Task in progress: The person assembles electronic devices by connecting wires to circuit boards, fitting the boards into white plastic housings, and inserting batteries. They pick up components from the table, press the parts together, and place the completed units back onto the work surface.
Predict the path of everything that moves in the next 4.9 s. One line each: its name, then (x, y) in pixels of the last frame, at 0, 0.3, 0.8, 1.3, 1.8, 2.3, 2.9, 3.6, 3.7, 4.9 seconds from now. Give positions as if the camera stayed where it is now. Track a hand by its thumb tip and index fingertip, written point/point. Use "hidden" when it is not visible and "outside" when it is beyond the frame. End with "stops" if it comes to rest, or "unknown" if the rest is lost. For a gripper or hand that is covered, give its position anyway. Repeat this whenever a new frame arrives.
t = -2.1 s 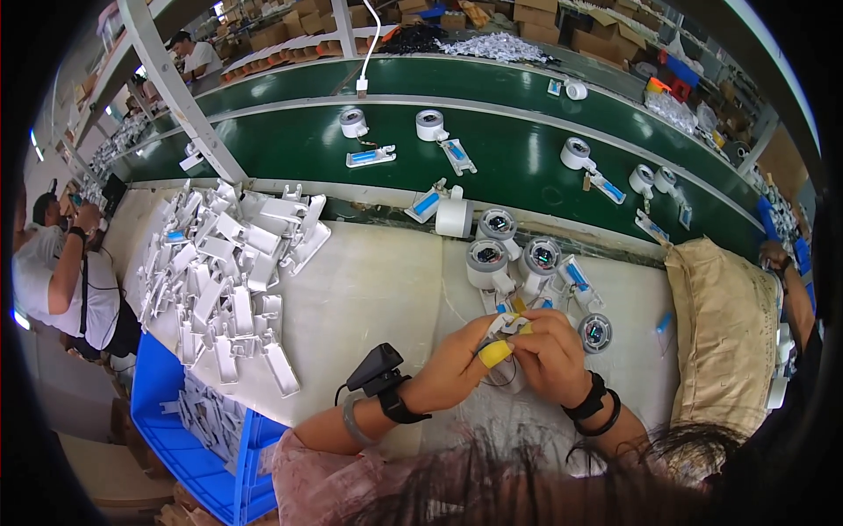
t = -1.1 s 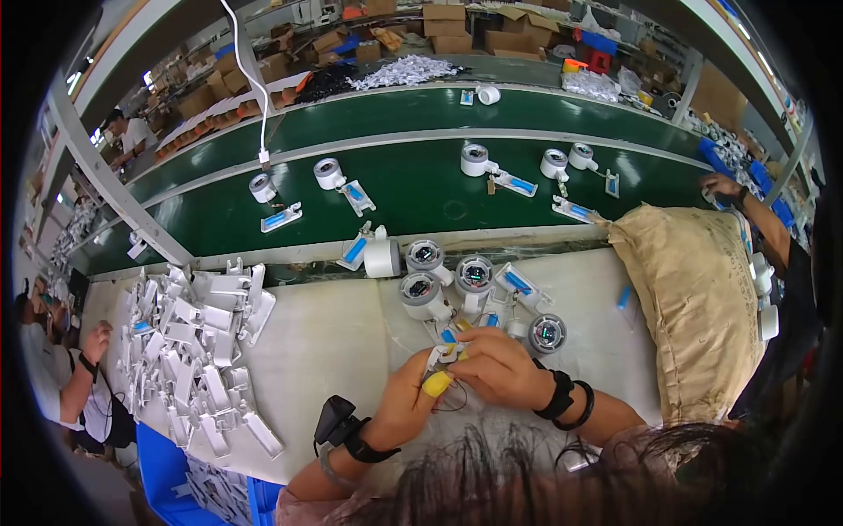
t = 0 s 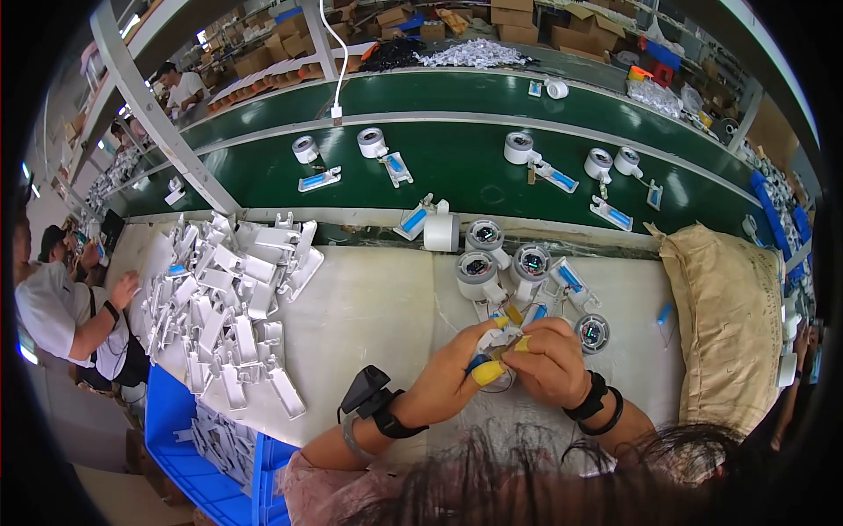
white fan head with wired battery housing: (495, 350) (495, 349) (497, 349) (495, 350) (493, 354) (495, 355) (456, 320) (321, 124) stops
white fan head with wired battery housing: (381, 151) (381, 151) (381, 151) (381, 151) (381, 151) (381, 151) (381, 151) (381, 151) (224, 153) hidden
left hand: (497, 364)/(495, 321) (497, 366)/(495, 320) (498, 367)/(498, 322) (502, 369)/(500, 322) (493, 367)/(501, 333) (485, 363)/(498, 335) (447, 285)/(460, 270) (364, 156)/(352, 153) (356, 159)/(345, 155) (297, 156)/(301, 151)
right hand: (510, 364)/(509, 359) (513, 363)/(510, 360) (515, 363)/(510, 359) (511, 362)/(510, 356) (508, 361)/(506, 357) (501, 361)/(503, 358) (492, 356)/(492, 343) (478, 391)/(464, 373) (478, 391)/(463, 373) (464, 404)/(456, 385)

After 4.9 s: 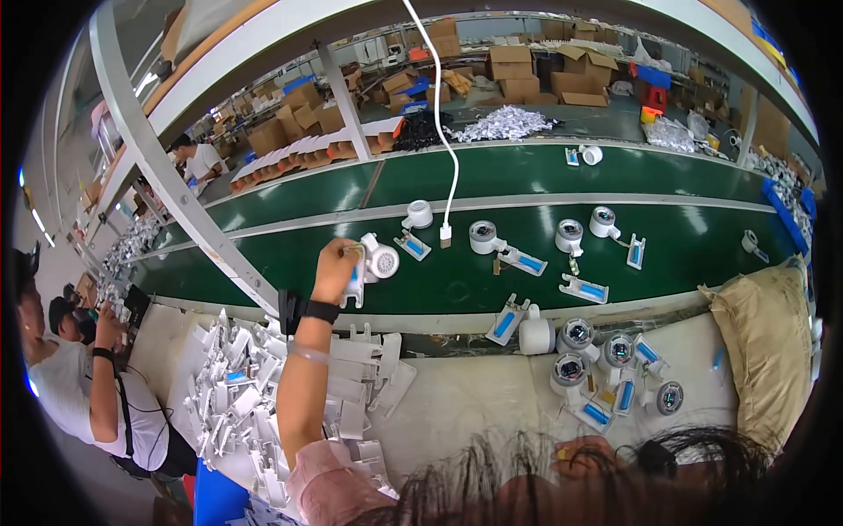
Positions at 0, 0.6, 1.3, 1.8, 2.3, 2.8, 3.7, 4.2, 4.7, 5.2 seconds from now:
white fan head with wired battery housing: (371, 264) (506, 318) stops
white housing with blue battery: (236, 377) (234, 363) (233, 346) (488, 451) (584, 480) hidden hidden hidden hidden hidden
white fan head with grey rim: (569, 373) (569, 373) (569, 373) (569, 373) (574, 369) (576, 368) (799, 311) (806, 284) hidden hidden
white fan head with wired battery housing: (494, 243) (494, 243) (494, 243) (494, 243) (494, 243) (494, 243) (494, 243) (494, 243) (494, 243) (375, 251)
left hand: (355, 258)/(358, 252) (242, 362)/(239, 345) (251, 366)/(243, 346) (495, 468)/(491, 445) (559, 401)/(573, 359) (583, 391)/(582, 345) (539, 422)/(549, 396) (543, 423)/(556, 410) (532, 394)/(535, 367) (405, 271)/(386, 278)
right hand: (567, 479)/(560, 466) (569, 472)/(562, 461) (564, 477)/(556, 466) (559, 478)/(555, 466) (593, 463)/(583, 452) (635, 418)/(618, 415) (791, 331)/(804, 293) (798, 293)/(810, 278) (629, 401)/(638, 399) (568, 469)/(580, 465)

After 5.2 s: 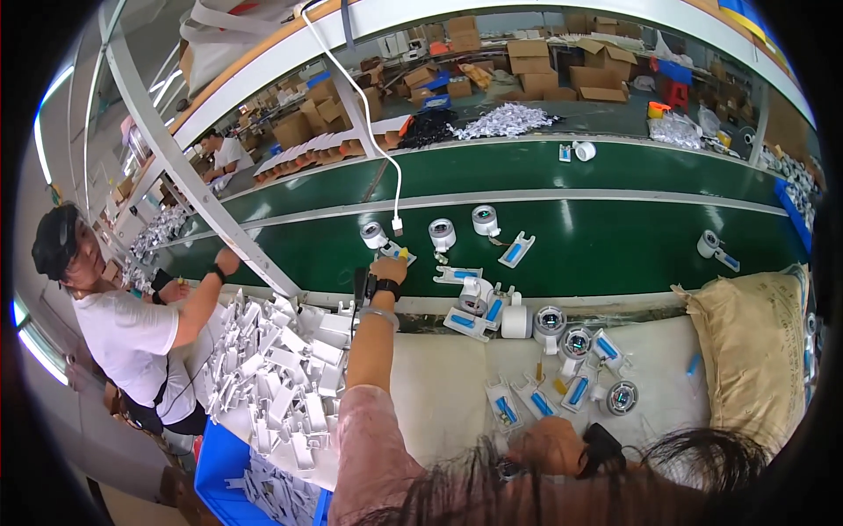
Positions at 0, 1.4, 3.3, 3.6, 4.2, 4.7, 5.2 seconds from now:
white fan head with wired battery housing: (378, 239) (425, 233) (455, 392) stops
white fan head with wired battery housing: (444, 241) (444, 253) (470, 457) stops
white fan head with wired battery housing: (494, 229) (494, 229) (447, 251) (466, 340) (484, 351) stops
left hand: (405, 258)/(389, 264) (399, 226)/(412, 229) (417, 221)/(426, 225) (418, 343)/(421, 321) (415, 386)/(419, 370) (425, 395)/(432, 378) (429, 392)/(439, 376)
right hand: (511, 451)/(523, 450) (511, 454)/(521, 451) (499, 450)/(515, 448) (501, 450)/(515, 448) (508, 446)/(519, 445) (514, 448)/(521, 445) (620, 264)/(624, 242)

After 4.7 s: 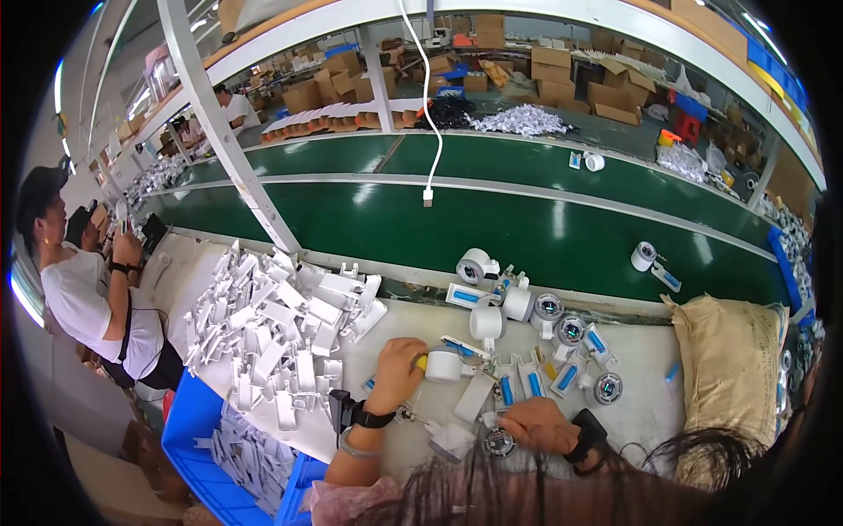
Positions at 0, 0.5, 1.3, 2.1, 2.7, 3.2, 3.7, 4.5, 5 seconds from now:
white fan head with wired battery housing: (653, 264) (653, 264) (623, 249) (617, 262) (605, 267) (597, 290) (541, 410) (538, 416) (545, 393)
left hand: (415, 365)/(424, 349) (420, 363)/(431, 348) (434, 363)/(440, 351) (448, 387)/(459, 369) (439, 374)/(449, 361) (438, 369)/(443, 353) (516, 410)/(544, 380) (520, 426)/(543, 384) (509, 417)/(525, 369)
right hand: (501, 424)/(507, 422) (612, 266)/(618, 247) (619, 259)/(634, 243) (630, 286)/(631, 272) (622, 298)/(626, 295) (615, 294)/(617, 290) (550, 398)/(549, 392) (529, 413)/(528, 394) (551, 392)/(546, 392)

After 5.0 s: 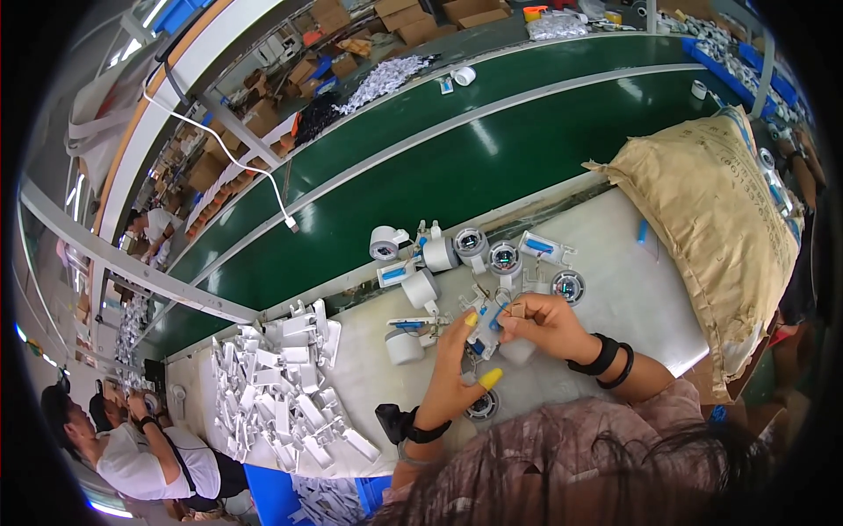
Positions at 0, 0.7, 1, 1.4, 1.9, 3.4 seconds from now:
white fan head with wired battery housing: (498, 334) (480, 374) (483, 350) (470, 346) (484, 348) (486, 352)
left hand: (488, 366)/(472, 317) (482, 384)/(479, 347) (474, 359)/(477, 337) (470, 353)/(468, 326) (481, 368)/(480, 333) (486, 364)/(485, 340)
right hand: (508, 327)/(504, 329) (517, 385)/(503, 378) (509, 355)/(507, 343) (502, 346)/(496, 337) (502, 356)/(497, 349) (500, 357)/(498, 350)

